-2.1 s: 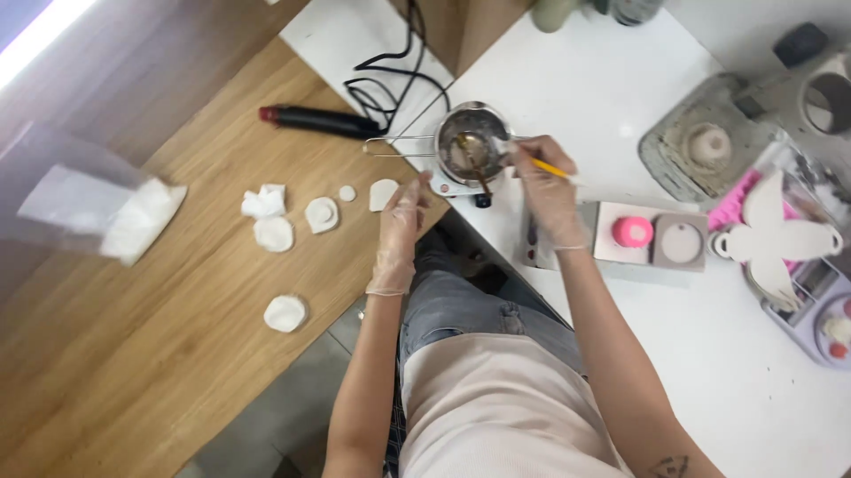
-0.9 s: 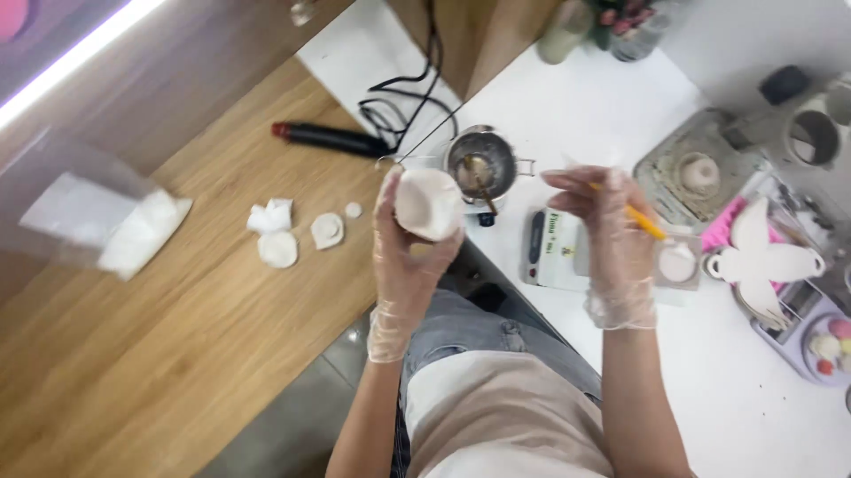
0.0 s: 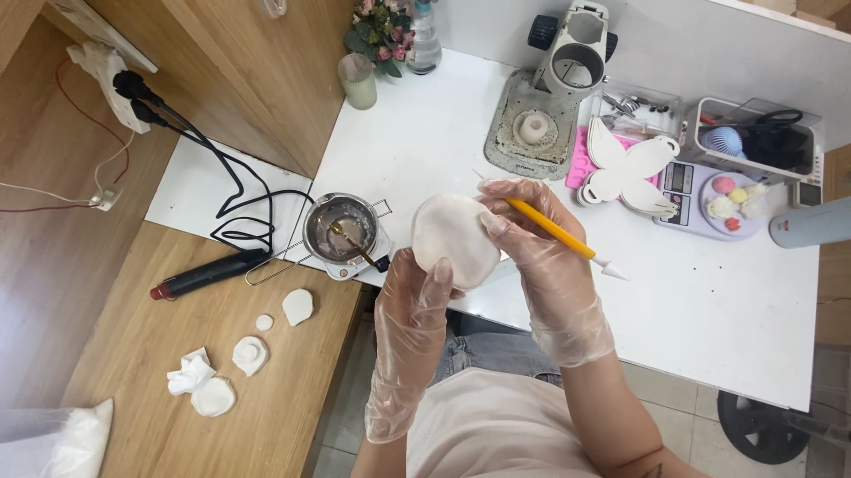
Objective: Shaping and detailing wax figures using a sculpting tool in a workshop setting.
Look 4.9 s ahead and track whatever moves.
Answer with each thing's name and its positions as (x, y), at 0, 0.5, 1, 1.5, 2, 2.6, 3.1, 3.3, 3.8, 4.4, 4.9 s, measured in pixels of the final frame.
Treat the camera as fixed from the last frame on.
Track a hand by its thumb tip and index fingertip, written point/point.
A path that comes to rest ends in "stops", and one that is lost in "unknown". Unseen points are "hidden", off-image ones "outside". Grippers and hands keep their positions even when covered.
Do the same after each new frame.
yellow sculpting tool: (549, 227) (527, 236) (523, 233) (523, 228) (509, 231) (498, 235) (499, 228) (499, 229) (495, 230) (495, 229) (468, 219)
round white silicone mold: (455, 240) (444, 243) (459, 252) (457, 251) (444, 250) (436, 253) (440, 248) (438, 248) (428, 251) (427, 248) (406, 248)
left hand: (446, 264)/(443, 255) (409, 244)/(426, 249) (433, 249)/(440, 262) (426, 251)/(440, 264) (421, 247)/(436, 251) (412, 245)/(424, 245) (406, 242)/(425, 239) (404, 241)/(421, 237) (401, 242)/(414, 234) (400, 241)/(423, 233) (391, 250)/(403, 242)
right hand: (494, 219)/(498, 191) (475, 227)/(478, 194) (472, 210)/(462, 204) (472, 206)/(462, 203) (460, 208)/(449, 207) (448, 213)/(440, 208) (452, 207)/(441, 206) (452, 206)/(438, 205) (453, 204)/(440, 210) (454, 203)/(430, 202) (427, 201)/(397, 206)

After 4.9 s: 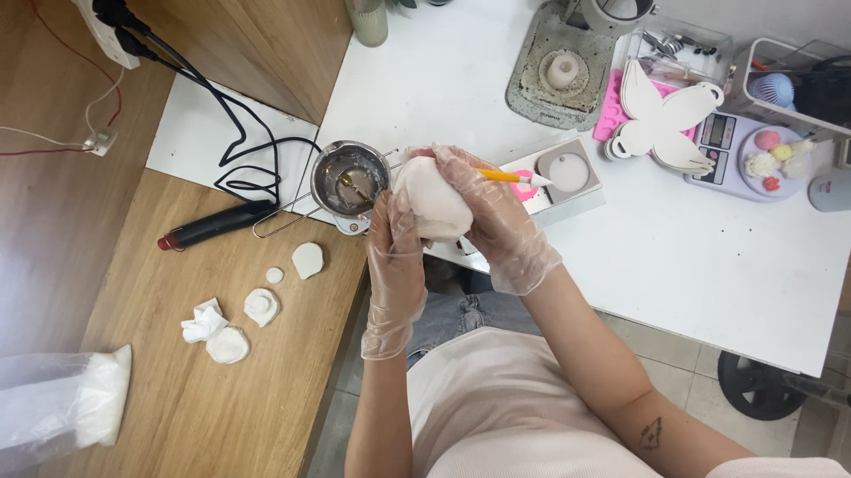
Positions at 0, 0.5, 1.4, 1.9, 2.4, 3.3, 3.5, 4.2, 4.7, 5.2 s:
yellow sculpting tool: (492, 174) (481, 168) (444, 160) (456, 160) (451, 160) (433, 160) (441, 183) (416, 222) (394, 215) (392, 209)
round white silicone mold: (432, 199) (429, 203) (405, 206) (418, 204) (408, 197) (370, 209) (361, 209) (353, 206) (352, 201) (352, 198)
left hand: (404, 206)/(416, 198) (408, 217)/(418, 198) (398, 223)/(401, 212) (410, 221)/(412, 206) (408, 214)/(402, 193) (365, 228)/(364, 221) (358, 226)/(357, 223) (351, 221)/(346, 218) (363, 216)/(354, 219) (365, 204)/(355, 217)
right hand: (449, 151)/(414, 156) (432, 155)/(404, 167) (396, 156)/(379, 176) (406, 160)/(393, 177) (407, 155)/(398, 165) (390, 155)/(385, 151) (432, 164)/(406, 161) (386, 225)/(389, 187) (372, 224)/(366, 175) (370, 206)/(371, 168)

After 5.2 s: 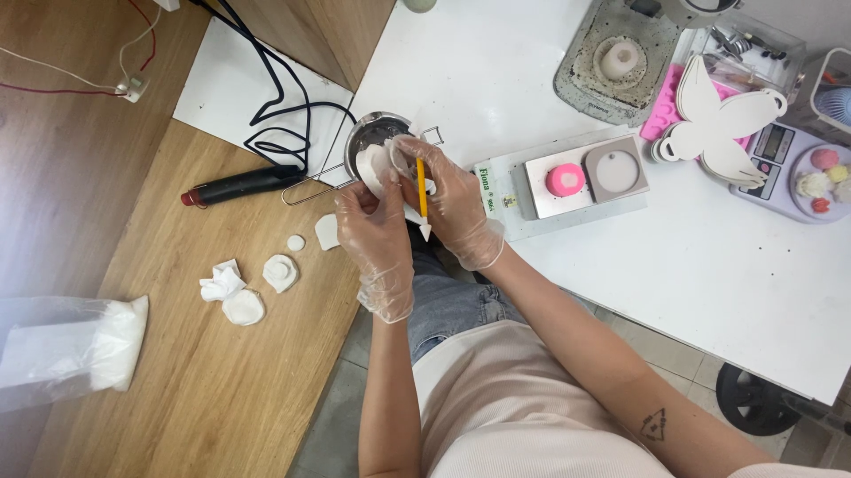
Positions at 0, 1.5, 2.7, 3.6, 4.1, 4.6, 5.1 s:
yellow sculpting tool: (422, 185) (465, 159) (460, 155) (436, 142) (471, 163) (464, 186) (433, 206)
round white silicone mold: (379, 169) (374, 173) (378, 175) (357, 169) (361, 157) (362, 161) (365, 162)
thin translucent wax piece: (403, 157) (410, 146) (416, 148) (402, 139) (402, 152) stops
left hand: (393, 177)/(379, 189) (367, 185)/(360, 190) (364, 188)/(361, 191) (345, 168)/(341, 176) (354, 158)/(348, 155) (344, 157)/(341, 158) (362, 177)/(340, 155)
right hand: (398, 179)/(405, 138) (439, 141)/(422, 131) (431, 147)/(425, 131) (411, 135)/(402, 132) (458, 133)/(434, 148) (443, 173)/(433, 172) (419, 199)/(415, 190)

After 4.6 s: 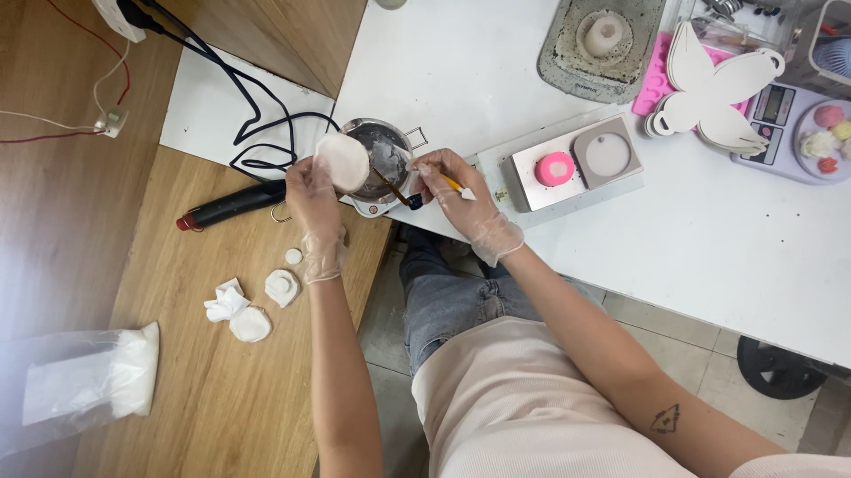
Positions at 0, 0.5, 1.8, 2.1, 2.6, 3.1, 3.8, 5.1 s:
yellow sculpting tool: (445, 181) (415, 206) (411, 215) (412, 211) (399, 210) (404, 206) stops
round white silicone mold: (342, 162) (345, 163) (359, 176) (364, 176) (358, 178) (348, 170) (356, 177) (359, 178)
left hand: (322, 160)/(320, 161) (343, 179)/(318, 158) (365, 185)/(337, 148) (366, 184)/(345, 147) (360, 183)/(338, 152) (355, 170)/(323, 152) (362, 174)/(334, 161) (368, 175)/(344, 157)
right hand: (422, 170)/(413, 169) (399, 201)/(394, 191) (398, 215)/(393, 198) (398, 210)/(395, 195) (387, 205)/(385, 189) (385, 195)/(393, 192) stops

